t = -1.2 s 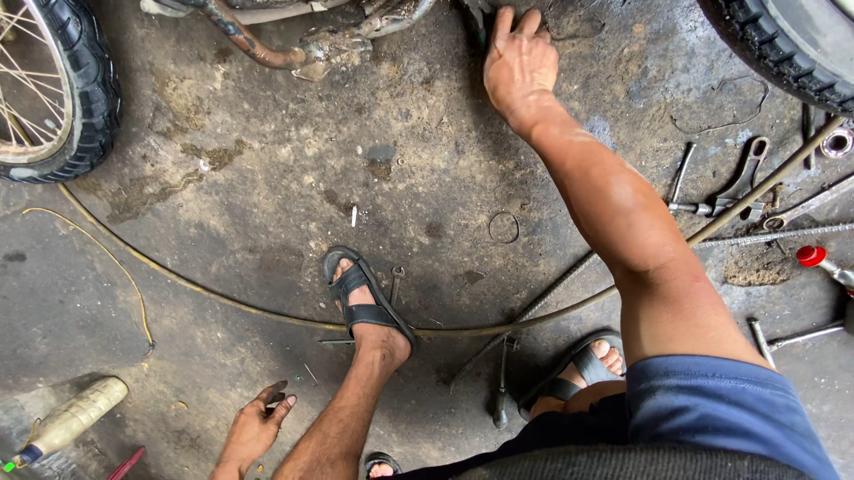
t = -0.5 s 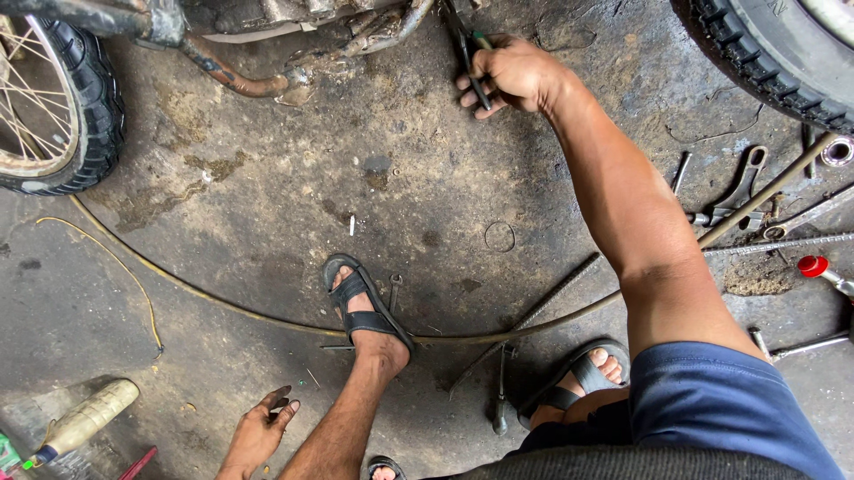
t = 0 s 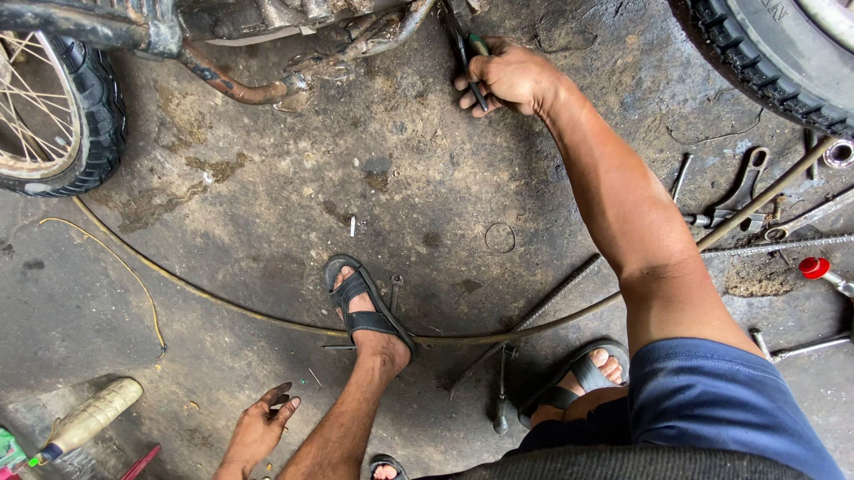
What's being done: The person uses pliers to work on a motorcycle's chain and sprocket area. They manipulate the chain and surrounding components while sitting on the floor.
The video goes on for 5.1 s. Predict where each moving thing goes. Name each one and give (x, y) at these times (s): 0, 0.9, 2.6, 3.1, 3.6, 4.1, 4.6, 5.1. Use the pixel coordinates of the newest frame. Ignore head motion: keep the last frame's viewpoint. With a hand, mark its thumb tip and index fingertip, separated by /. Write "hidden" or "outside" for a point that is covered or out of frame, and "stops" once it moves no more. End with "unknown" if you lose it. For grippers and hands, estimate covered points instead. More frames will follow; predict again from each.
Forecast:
green-handled pliers: (466, 51) (481, 27) (470, 98) (439, 131) (440, 61) (443, 50) (445, 50) (416, 46)
left hand: (296, 401)/(291, 387) (290, 397)/(286, 382) outside (124, 0)/outside outside outside outside outside
right hand: (468, 67)/(475, 44) (512, 39)/(515, 12) (486, 127)/(463, 109) (435, 143)/(425, 135) (434, 79)/(426, 60) (442, 64)/(426, 55) (441, 54)/(428, 61) (395, 64)/(387, 59)

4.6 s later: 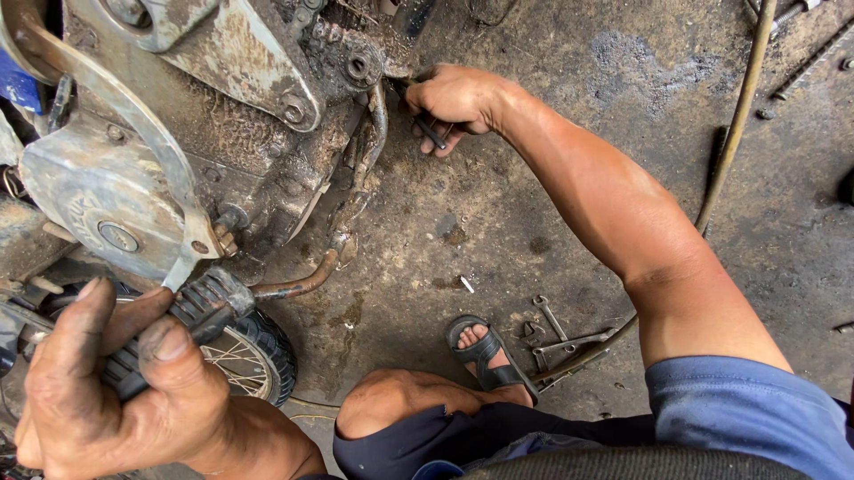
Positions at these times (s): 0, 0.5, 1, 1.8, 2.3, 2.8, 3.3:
green-handled pliers: (415, 103) (396, 117) (386, 121) (427, 110) (422, 111) (427, 103) (427, 90)
left hand: (158, 329)/(94, 291) (148, 330)/(82, 301) (135, 378)/(125, 321) (126, 352)/(63, 306) (114, 356)/(72, 321) (99, 406)/(59, 322) (98, 362)/(48, 321)
right hand: (414, 108)/(411, 122) (393, 143)/(385, 146) (376, 138)/(383, 136) (440, 137)/(431, 119) (436, 129)/(426, 116) (436, 123)/(437, 102) (430, 106)/(434, 115)

